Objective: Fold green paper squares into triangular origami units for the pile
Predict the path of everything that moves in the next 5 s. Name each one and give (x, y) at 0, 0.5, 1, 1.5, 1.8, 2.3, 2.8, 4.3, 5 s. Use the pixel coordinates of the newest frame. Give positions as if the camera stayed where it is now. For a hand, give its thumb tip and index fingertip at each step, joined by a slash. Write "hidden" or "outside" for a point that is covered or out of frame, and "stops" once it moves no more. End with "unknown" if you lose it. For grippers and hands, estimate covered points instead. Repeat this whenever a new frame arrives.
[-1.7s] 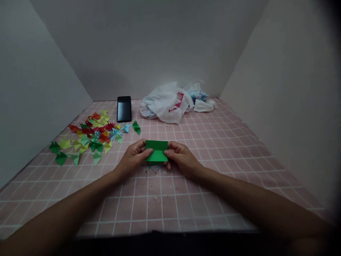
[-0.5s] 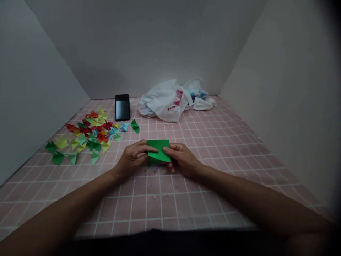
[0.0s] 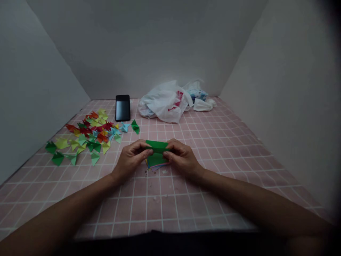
green paper square: (157, 146) (157, 150) (157, 150) (157, 150) (157, 150) (157, 151) (157, 151) (156, 154) (157, 156)
left hand: (152, 151)/(151, 153) (152, 151)/(146, 154) (153, 152)/(145, 153) (153, 152)/(144, 153) (153, 152)/(145, 153) (153, 152)/(144, 154) (152, 150)/(144, 153) (154, 152)/(155, 147) (155, 153)/(155, 158)
right hand: (163, 154)/(166, 157) (163, 152)/(169, 155) (162, 152)/(171, 154) (163, 153)/(163, 147) (163, 151)/(165, 151) (163, 151)/(167, 153) (163, 150)/(168, 154) (163, 153)/(165, 156) (161, 154)/(162, 155)

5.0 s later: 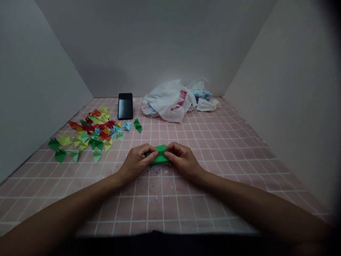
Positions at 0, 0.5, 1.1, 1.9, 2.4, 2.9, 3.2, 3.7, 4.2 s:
left hand: (157, 153)/(158, 157) (157, 153)/(155, 154) (155, 150)/(153, 152) (158, 154)/(155, 155) (158, 153)/(157, 158) (162, 157)/(160, 159) (160, 157)/(154, 164) (159, 155)/(156, 161) (157, 153)/(153, 160)
right hand: (164, 154)/(165, 155) (166, 151)/(168, 155) (160, 161)/(154, 145) (163, 157)/(161, 153) (163, 157)/(166, 163) (163, 157)/(165, 161) (164, 155)/(165, 161) (160, 160)/(161, 157) (160, 160)/(166, 163)

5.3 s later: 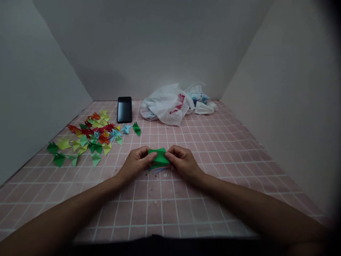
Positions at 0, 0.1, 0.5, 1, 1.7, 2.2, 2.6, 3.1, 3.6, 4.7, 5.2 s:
green paper square: (159, 156) (157, 157) (160, 157) (159, 155) (159, 157) (164, 144) (165, 143) (165, 143) (159, 150) (153, 154) (153, 154)
green triangular origami unit: (137, 131) (137, 131) (137, 131) (137, 131) (137, 131) (137, 131) (137, 131) (132, 135) (129, 136) (129, 136) (132, 136)
left hand: (157, 153)/(153, 161) (160, 157)/(154, 163) (159, 155)/(155, 165) (156, 155)/(150, 164) (159, 161)/(154, 169) (131, 131)/(129, 132) (133, 131)/(134, 126) (128, 135)/(130, 135) (122, 138)/(123, 136) (130, 138)/(132, 137) (131, 138)/(134, 136)
right hand: (164, 154)/(168, 160) (164, 154)/(168, 160) (165, 154)/(169, 160) (164, 154)/(171, 161) (164, 159)/(170, 168) (170, 144)/(174, 153) (169, 144)/(174, 152) (169, 144)/(174, 153) (167, 149)/(172, 157) (141, 138)/(137, 133) (138, 136)/(137, 139)

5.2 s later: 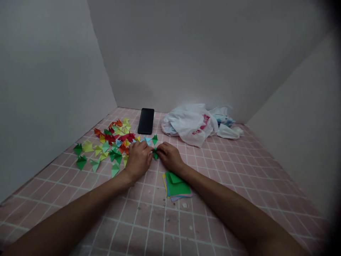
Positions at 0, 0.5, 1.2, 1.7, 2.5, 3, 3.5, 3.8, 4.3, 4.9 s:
left hand: (152, 153)/(154, 151) (152, 152)/(156, 149) (152, 152)/(155, 152) (151, 152)/(150, 158) (145, 145)/(145, 144) (146, 147)/(147, 148) (150, 155)/(153, 156) (151, 154)/(152, 158) (153, 154)/(150, 159) (152, 155)/(147, 161)

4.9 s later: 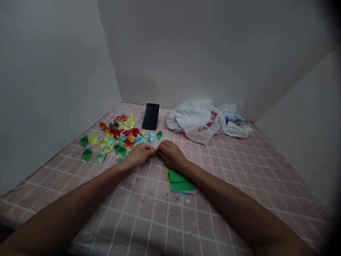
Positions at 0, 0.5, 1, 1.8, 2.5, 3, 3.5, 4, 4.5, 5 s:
green triangular origami unit: (159, 155) (158, 154) (158, 154) (157, 152) (157, 151) (152, 149) stops
left hand: (156, 150)/(152, 155) (156, 148)/(153, 154) (156, 149)/(152, 154) (154, 142)/(152, 144) (153, 141)/(151, 143) (146, 135)/(146, 136) (146, 141)/(148, 142) (149, 144)/(150, 144) stops
right hand: (159, 151)/(159, 154) (159, 151)/(159, 154) (159, 152)/(158, 155) (159, 150)/(158, 152) (159, 149)/(159, 152) (154, 146)/(154, 149) stops

